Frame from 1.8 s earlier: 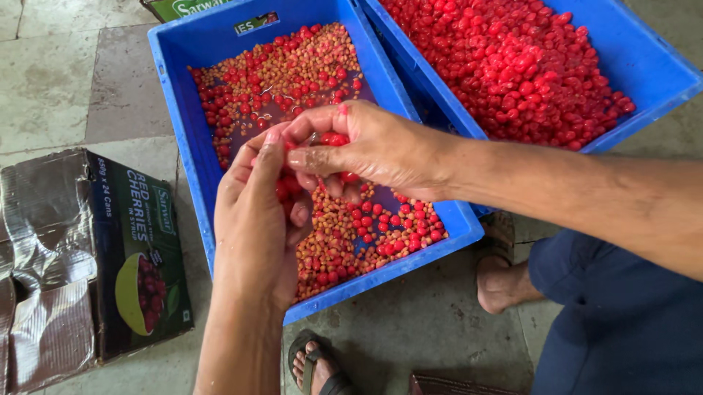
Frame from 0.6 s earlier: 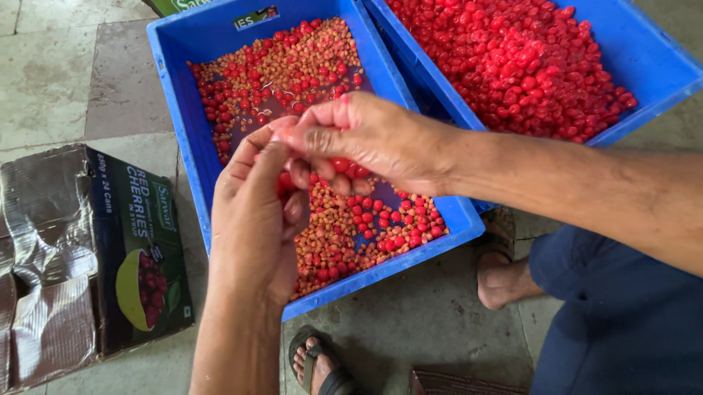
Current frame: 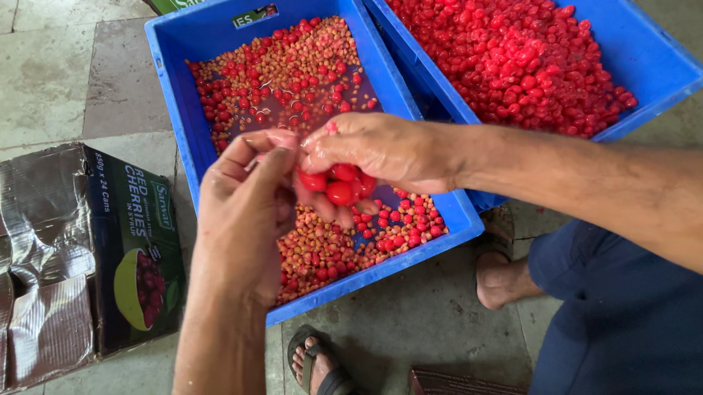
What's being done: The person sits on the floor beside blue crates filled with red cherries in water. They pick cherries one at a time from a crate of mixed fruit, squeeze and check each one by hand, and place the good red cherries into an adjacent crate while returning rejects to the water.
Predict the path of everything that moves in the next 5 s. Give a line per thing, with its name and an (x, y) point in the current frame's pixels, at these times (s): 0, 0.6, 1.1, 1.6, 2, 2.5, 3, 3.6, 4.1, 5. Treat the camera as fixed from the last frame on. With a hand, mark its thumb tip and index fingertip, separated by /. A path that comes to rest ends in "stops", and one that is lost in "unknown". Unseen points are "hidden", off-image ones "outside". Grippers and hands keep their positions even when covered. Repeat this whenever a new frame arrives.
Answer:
handful of red cherries: (338, 183) (350, 176) (346, 158) (332, 146) (349, 156) (348, 168) (344, 165) (344, 153) (348, 162) (338, 166)
small handful of red cherries: (290, 191) (296, 200) (291, 191) (268, 186) (268, 185) (282, 195) (294, 190) (280, 188) (270, 186) (285, 193)
left hand: (288, 142)/(292, 140) (308, 168)/(309, 102) (288, 142)/(294, 144) (262, 143)/(262, 132) (260, 158)/(267, 118) (275, 134)/(286, 134) (291, 138)/(299, 149) (295, 141)/(302, 143) (266, 167)/(251, 118) (280, 145)/(288, 147)
right hand: (301, 160)/(315, 205) (299, 149)/(294, 172) (297, 117)/(308, 154) (308, 82)/(300, 149) (297, 122)/(314, 145) (298, 127)/(320, 169) (306, 124)/(308, 166) (306, 120)/(312, 128) (294, 117)/(304, 141) (297, 123)/(299, 171)

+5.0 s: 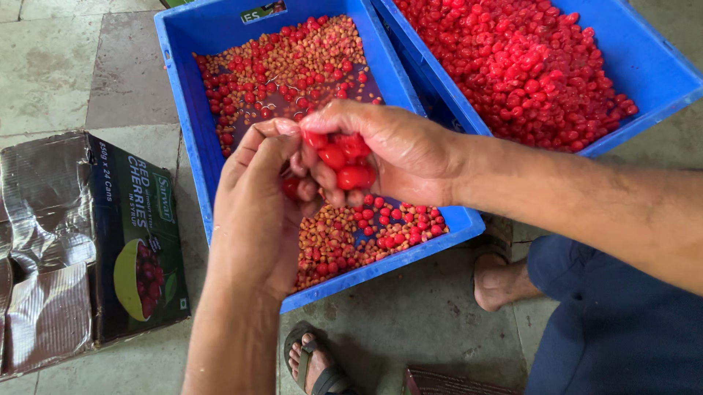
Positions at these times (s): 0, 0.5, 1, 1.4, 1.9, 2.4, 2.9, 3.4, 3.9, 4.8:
handful of red cherries: (344, 159) (356, 174) outside hidden hidden hidden hidden hidden hidden hidden
handful of cherries and pits: hidden hidden hidden hidden hidden hidden (407, 227) (328, 115) (319, 151) (309, 201)
left hand: (287, 137)/(295, 139) (321, 152)/(300, 74) (291, 135)/(293, 126) (254, 122)/(254, 114) (259, 110)/(257, 97) (272, 100)/(273, 95) (301, 86)/(299, 90) (275, 109)/(316, 99) (284, 121)/(305, 111) (301, 168)/(310, 166)
right hand: (306, 115)/(306, 163) (310, 137)/(309, 162) outside (442, 50)/(446, 50) (374, 197)/(370, 199) (372, 192)/(381, 180) (408, 242)/(410, 235) (318, 60)/(313, 75) (317, 53)/(340, 110) (339, 147)/(334, 170)

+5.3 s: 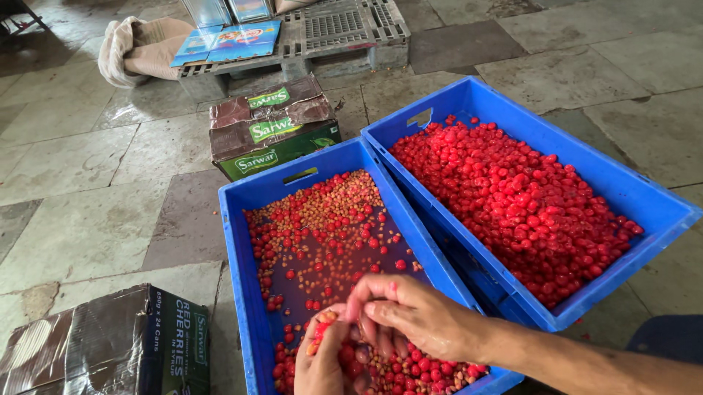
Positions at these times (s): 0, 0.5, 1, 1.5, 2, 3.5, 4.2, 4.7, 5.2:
handful of red cherries: hidden hidden hidden hidden (371, 313) (368, 314) (395, 332) (397, 330) (399, 340)
left hand: (341, 314)/(347, 305) (327, 314)/(334, 295) (348, 314)/(356, 304) (331, 307)/(352, 290) (354, 308)/(362, 301) (349, 314)/(356, 305) (340, 308)/(343, 275) (344, 314)/(350, 311) (339, 310)/(348, 309)
right hand: (366, 306)/(362, 323) (354, 296)/(365, 321) (364, 299)/(372, 334) (354, 309)/(360, 321) (367, 295)/(373, 323) (362, 296)/(363, 318) (358, 313)/(356, 326) (361, 303)/(370, 324) (355, 306)/(367, 338)

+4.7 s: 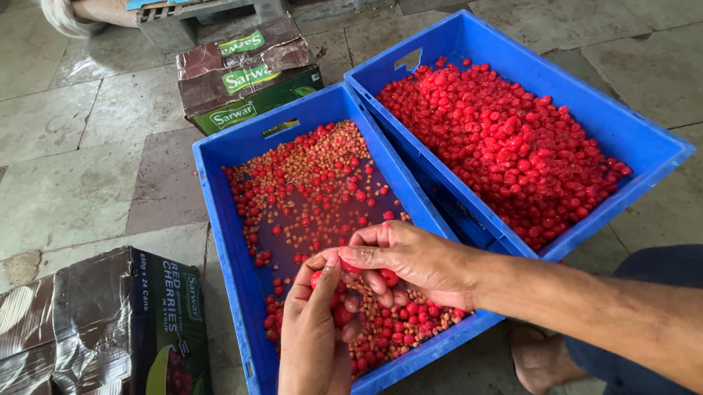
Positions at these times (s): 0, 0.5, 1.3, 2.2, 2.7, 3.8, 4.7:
handful of cherries and pits: (338, 305) (337, 306) (302, 295) (322, 303) (332, 303) (321, 298) (327, 300)
left hand: (330, 264)/(337, 260) (325, 260)/(335, 259) (276, 264)/(291, 254) (316, 261)/(320, 249) (331, 261)/(338, 255) (312, 270)/(310, 250) (331, 261)/(338, 253)
right hand: (347, 251)/(357, 271) (340, 254)/(354, 284) (337, 256)/(340, 271) (357, 247)/(358, 264) (340, 246)/(343, 275) (341, 255)/(350, 273) (354, 256)/(351, 268)

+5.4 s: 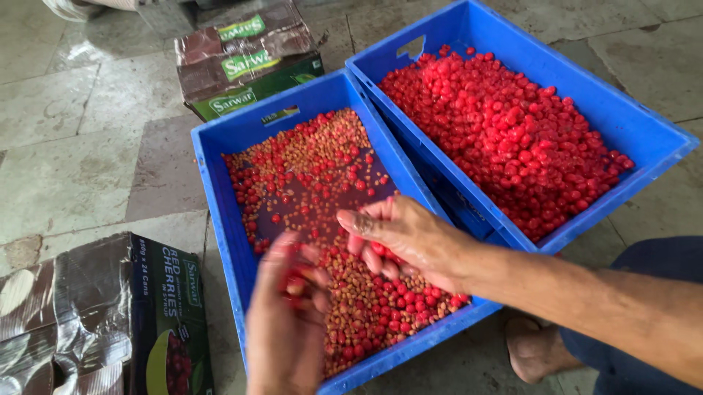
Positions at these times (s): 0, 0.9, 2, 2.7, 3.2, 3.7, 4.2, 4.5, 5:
handful of cherries and pits: (297, 284) (328, 284) (317, 277) (322, 274) (326, 284) (321, 276) (314, 270) (324, 279) (315, 264)
handful of red cherries: (387, 253) (383, 268) (382, 259) (388, 272) (382, 259) (375, 254) (383, 265) (390, 257) (384, 256)
left hand: (281, 246)/(294, 237) (316, 245)/(329, 235) (343, 251)/(350, 242) (300, 248)/(314, 228) (324, 253)/(326, 237) (340, 249)/(348, 239) (336, 247)/(344, 240) (311, 243)/(319, 218) (333, 242)/(339, 238)
right hand: (346, 220)/(359, 253) (338, 245)/(324, 251) (352, 232)/(351, 255) (340, 250)/(336, 264) (344, 230)/(348, 258) (347, 226)/(348, 254) (348, 240)/(353, 257) (340, 231)/(339, 242) (350, 227)/(360, 258)

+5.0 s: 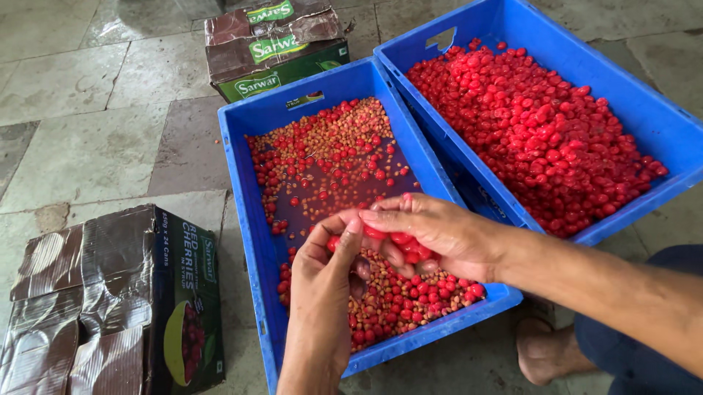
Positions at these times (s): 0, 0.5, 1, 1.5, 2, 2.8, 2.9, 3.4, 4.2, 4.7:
handful of cherries and pits: (335, 246) (335, 252) (354, 262) hidden hidden hidden hidden hidden hidden hidden
left hand: (354, 225)/(360, 223) (365, 236)/(362, 241) (352, 222)/(370, 205) (331, 217)/(345, 212) (323, 223)/(336, 215) (363, 227)/(370, 225) (363, 225)/(376, 224) (358, 229)/(360, 240) (373, 230)/(376, 217) (364, 232)/(364, 233)
right hand: (373, 212)/(380, 244) (372, 215)/(367, 238) (364, 232)/(364, 242) (372, 217)/(380, 244) (371, 204)/(380, 232) (372, 207)/(374, 241) (370, 210)/(375, 240) (377, 219)/(374, 241) (372, 211)/(378, 242) (378, 222)/(374, 238)

